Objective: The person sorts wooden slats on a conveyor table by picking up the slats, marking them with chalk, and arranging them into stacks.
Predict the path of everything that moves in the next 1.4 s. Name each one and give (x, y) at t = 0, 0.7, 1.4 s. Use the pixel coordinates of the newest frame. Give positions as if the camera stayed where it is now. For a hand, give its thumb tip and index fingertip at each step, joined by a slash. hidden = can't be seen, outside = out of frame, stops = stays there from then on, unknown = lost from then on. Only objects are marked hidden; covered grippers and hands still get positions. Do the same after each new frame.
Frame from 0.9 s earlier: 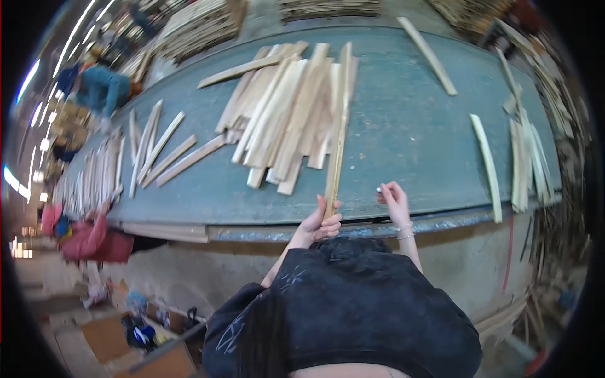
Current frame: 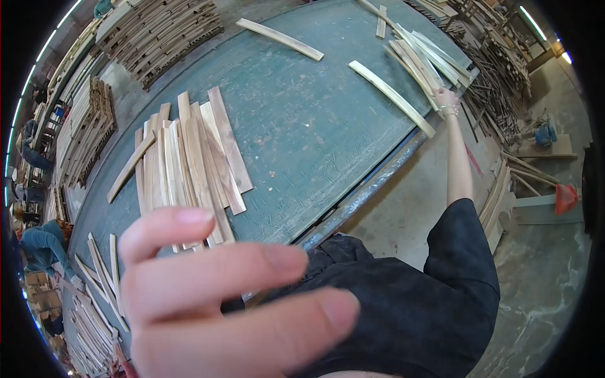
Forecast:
pale wooden slat: (394, 96) (383, 106) (325, 163)
left hand: (336, 374)/(355, 348) (405, 51)/(410, 25) (342, 180)/(335, 184)
right hand: (432, 86)/(437, 90) (389, 109)/(389, 112) (321, 144)/(325, 143)

